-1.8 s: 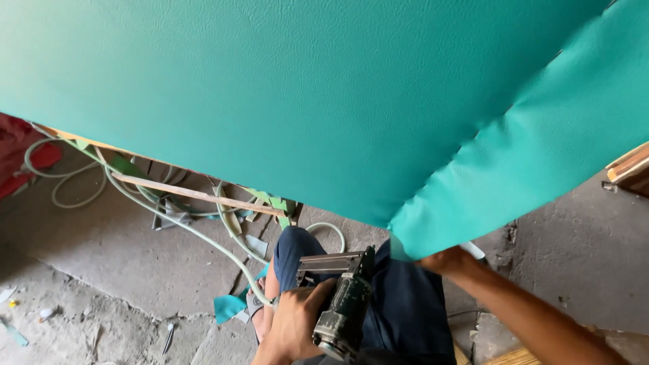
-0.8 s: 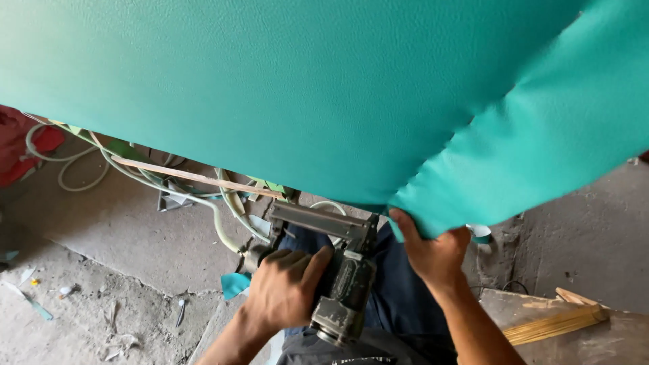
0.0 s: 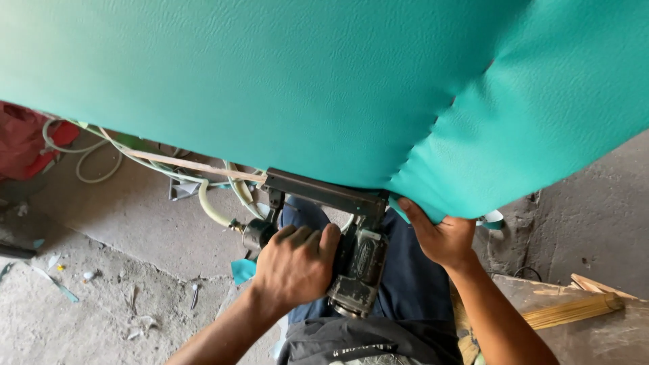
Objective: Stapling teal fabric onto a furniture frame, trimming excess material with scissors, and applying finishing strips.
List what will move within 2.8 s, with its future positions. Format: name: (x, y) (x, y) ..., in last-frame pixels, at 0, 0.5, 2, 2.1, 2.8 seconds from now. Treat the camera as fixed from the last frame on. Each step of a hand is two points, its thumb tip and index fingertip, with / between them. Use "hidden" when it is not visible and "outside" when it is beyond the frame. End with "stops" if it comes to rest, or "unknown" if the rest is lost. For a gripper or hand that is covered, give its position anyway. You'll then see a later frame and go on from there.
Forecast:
black pneumatic staple gun: (340, 238) (339, 235) (363, 312) stops
teal vinyl fabric flap: (522, 127) (512, 115) (417, 93) (416, 90) (407, 80)
left hand: (330, 240)/(330, 241) (322, 240)/(329, 230) (381, 214)/(392, 206) (381, 210)/(391, 201) (380, 209)/(390, 206)
right hand: (404, 205)/(410, 194) (401, 202)/(413, 184) (360, 196)/(391, 168) (361, 194)/(388, 170) (376, 198)/(391, 170)

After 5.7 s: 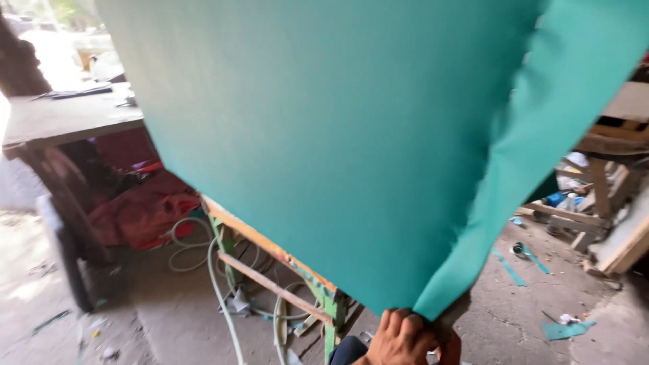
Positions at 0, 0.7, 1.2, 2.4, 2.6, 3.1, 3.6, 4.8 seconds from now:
teal vinyl fabric flap: (522, 162) (504, 183) (518, 173) (456, 223) (454, 227) (456, 228) (451, 233) (484, 240)
left hand: (433, 332)/(429, 338) (431, 336)/(429, 339) (427, 331)/(428, 332) (421, 330)/(432, 333) (414, 330)/(428, 333) (418, 330)/(431, 334) (417, 343)/(434, 340) (399, 323)/(409, 319)

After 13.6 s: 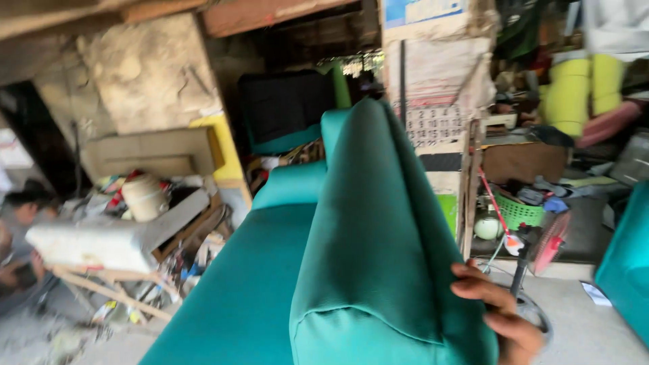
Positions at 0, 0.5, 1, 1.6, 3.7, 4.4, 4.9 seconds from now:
teal vinyl fabric flap: (472, 324) outside outside outside outside outside outside
right hand: (488, 336)/(473, 315) outside/(498, 327) outside outside/(474, 354) outside/(480, 345) outside/(491, 342) outside/(472, 332)

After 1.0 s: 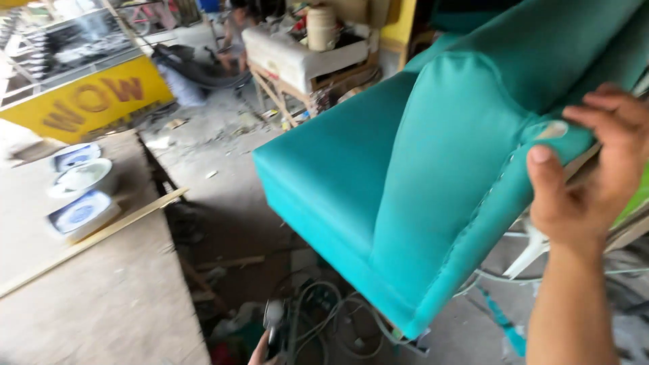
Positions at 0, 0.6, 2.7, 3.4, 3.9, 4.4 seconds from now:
black pneumatic staple gun: (273, 322) (330, 158) (351, 160) stops
teal vinyl fabric flap: (487, 223) (494, 203) (471, 201) (503, 249) (516, 226) (497, 221)
left hand: (283, 345)/(274, 317) (342, 182)/(347, 152) (379, 243)/(385, 230) (598, 138)/(559, 125) (572, 116)/(511, 132) (536, 109)/(518, 127)
right hand: (540, 152)/(570, 111) (531, 147)/(571, 99) (540, 151)/(579, 118) (578, 139)/(594, 98) (545, 140)/(581, 97) (584, 143)/(584, 116)

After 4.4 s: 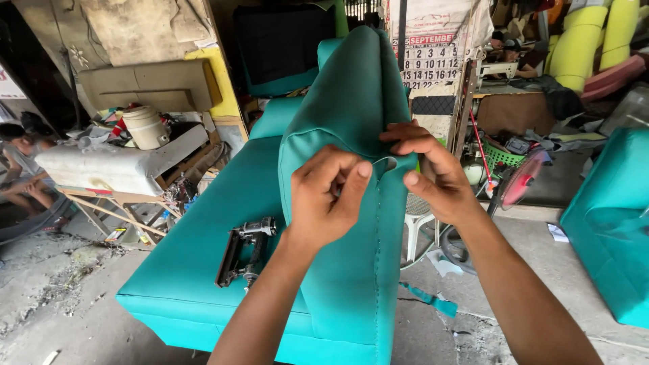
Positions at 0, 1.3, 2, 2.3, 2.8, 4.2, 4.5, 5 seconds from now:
black pneumatic staple gun: (245, 250) (245, 250) (245, 250) (245, 250) (245, 250) (234, 250) (186, 222) (292, 248)
teal vinyl fabric flap: (389, 253) (401, 252) (390, 256) (391, 226) (395, 215) (378, 243) (363, 248) (393, 250)
left hand: (367, 164)/(363, 180) (378, 157)/(368, 173) (382, 179)/(389, 202) (387, 185)/(389, 206) (387, 196)/(386, 219) (249, 250)/(233, 241) (210, 240)/(203, 244) (268, 278)/(284, 228)
right hand: (405, 173)/(394, 154) (392, 161)/(392, 152) (391, 162)/(389, 156) (392, 166)/(390, 158) (391, 183)/(395, 166) (386, 168)/(384, 141) (375, 164)/(386, 149) (381, 169)/(393, 147)

